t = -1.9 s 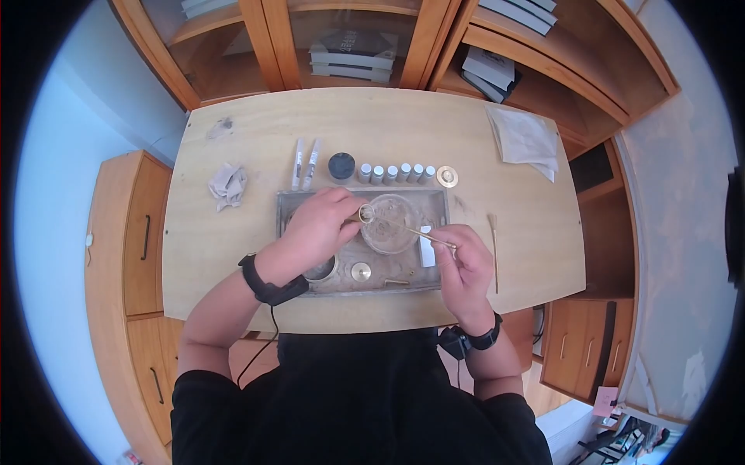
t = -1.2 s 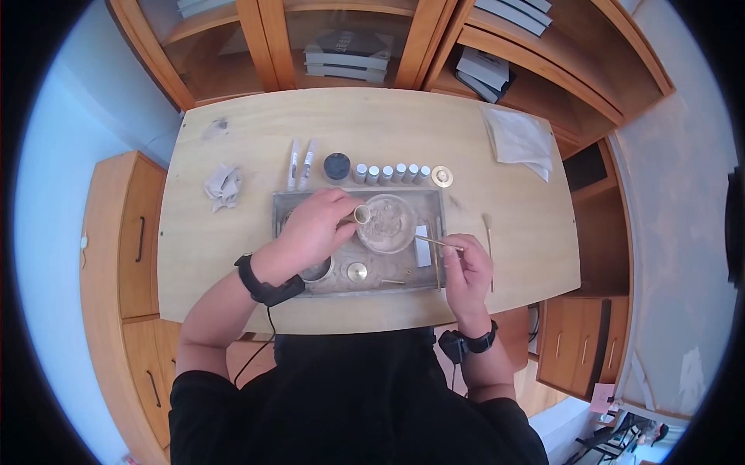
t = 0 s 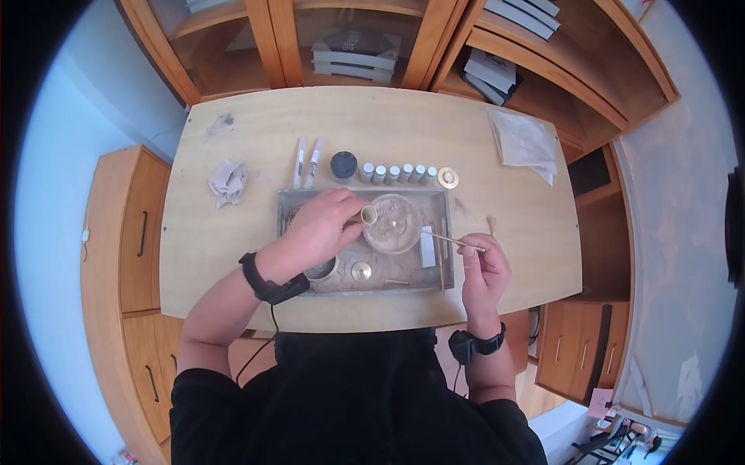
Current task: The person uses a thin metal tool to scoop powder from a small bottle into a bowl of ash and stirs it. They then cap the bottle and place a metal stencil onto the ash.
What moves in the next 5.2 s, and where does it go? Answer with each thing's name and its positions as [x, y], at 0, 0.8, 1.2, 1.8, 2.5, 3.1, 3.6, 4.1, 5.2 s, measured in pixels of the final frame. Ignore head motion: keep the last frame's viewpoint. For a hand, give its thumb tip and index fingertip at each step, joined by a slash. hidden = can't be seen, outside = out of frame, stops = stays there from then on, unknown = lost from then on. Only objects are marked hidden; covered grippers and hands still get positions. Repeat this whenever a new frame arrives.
thin brass spoon: [438, 236] [443, 229] [426, 230] [429, 244] [427, 223] [451, 243] [436, 238] [426, 219] [428, 243]
right hand: [466, 247]/[463, 242] [473, 236]/[467, 230] [455, 241]/[449, 233] [446, 248]/[441, 242] [458, 232]/[453, 224] [472, 248]/[470, 244] [457, 238]/[451, 237] [456, 229]/[452, 220] [444, 247]/[438, 241]

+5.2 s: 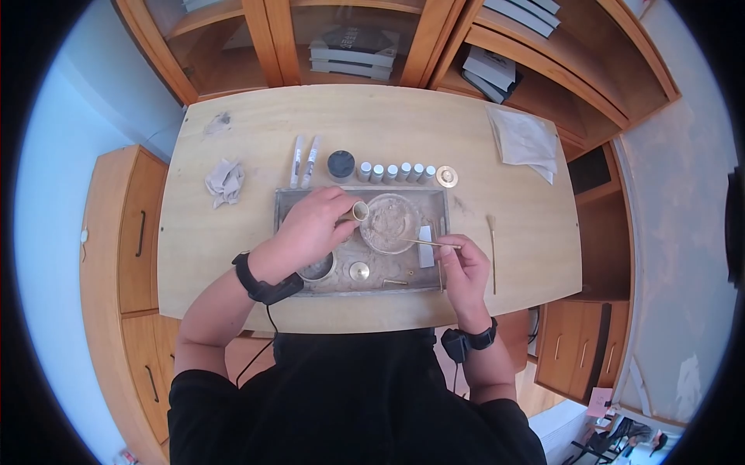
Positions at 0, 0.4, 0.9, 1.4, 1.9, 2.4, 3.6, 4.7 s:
thin brass spoon: [426, 243] [436, 228] [421, 223] [431, 244] [446, 224] [433, 224] [424, 220] [424, 234]
right hand: [443, 247]/[436, 241] [468, 232]/[459, 225] [450, 235]/[446, 225] [446, 245]/[441, 241] [473, 227]/[466, 221] [459, 234]/[454, 226] [455, 226]/[449, 218] [449, 235]/[443, 232]

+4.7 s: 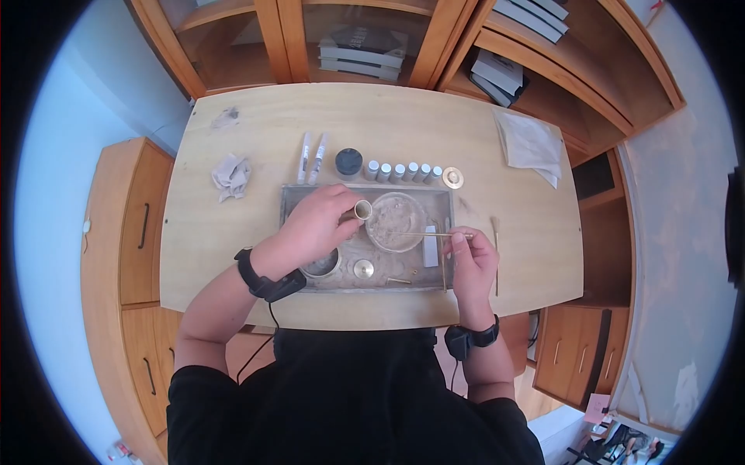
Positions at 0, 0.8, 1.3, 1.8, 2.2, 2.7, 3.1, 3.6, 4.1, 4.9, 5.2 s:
thin brass spoon: [430, 234] [432, 222] [457, 247] [452, 232] [446, 219] [441, 223] [447, 234] [450, 226] [419, 221] [437, 237] [446, 229]
right hand: [454, 235]/[449, 232] [460, 232]/[455, 224] [463, 248]/[461, 243] [476, 231]/[469, 231] [478, 221]/[471, 217] [464, 234]/[460, 226] [468, 237]/[461, 234] [478, 228]/[471, 225] [444, 226]/[439, 222] [457, 238]/[452, 236] [474, 229]/[466, 227]

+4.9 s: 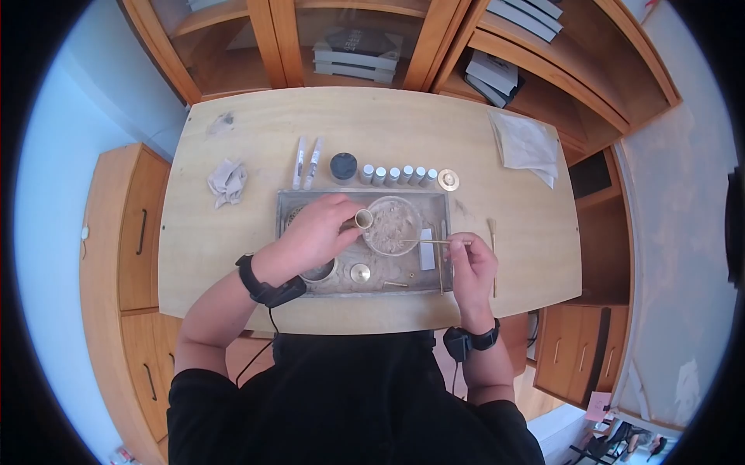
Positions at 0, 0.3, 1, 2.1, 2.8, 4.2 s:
thin brass spoon: [433, 241] [442, 232] [434, 227] [419, 226] [441, 251] [432, 236]
right hand: [453, 241]/[448, 239] [469, 232]/[461, 230] [457, 237]/[453, 230] [449, 234]/[444, 226] [463, 250]/[458, 248] [454, 244]/[449, 238]

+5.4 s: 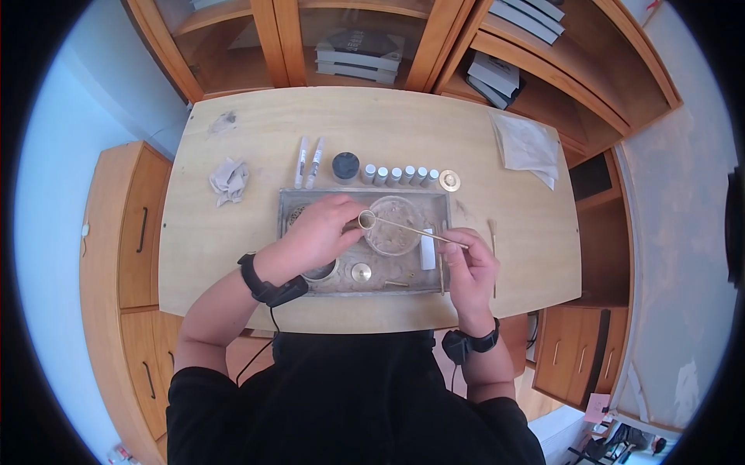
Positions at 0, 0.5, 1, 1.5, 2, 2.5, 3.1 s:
thin brass spoon: [420, 232] [439, 253] [436, 235] [418, 232] [446, 249] [447, 238] [416, 234]
right hand: [449, 242]/[444, 234] [459, 254]/[454, 251] [456, 236]/[449, 233] [444, 243]/[441, 234] [464, 254]/[464, 251] [466, 237]/[460, 235] [442, 245]/[439, 235]

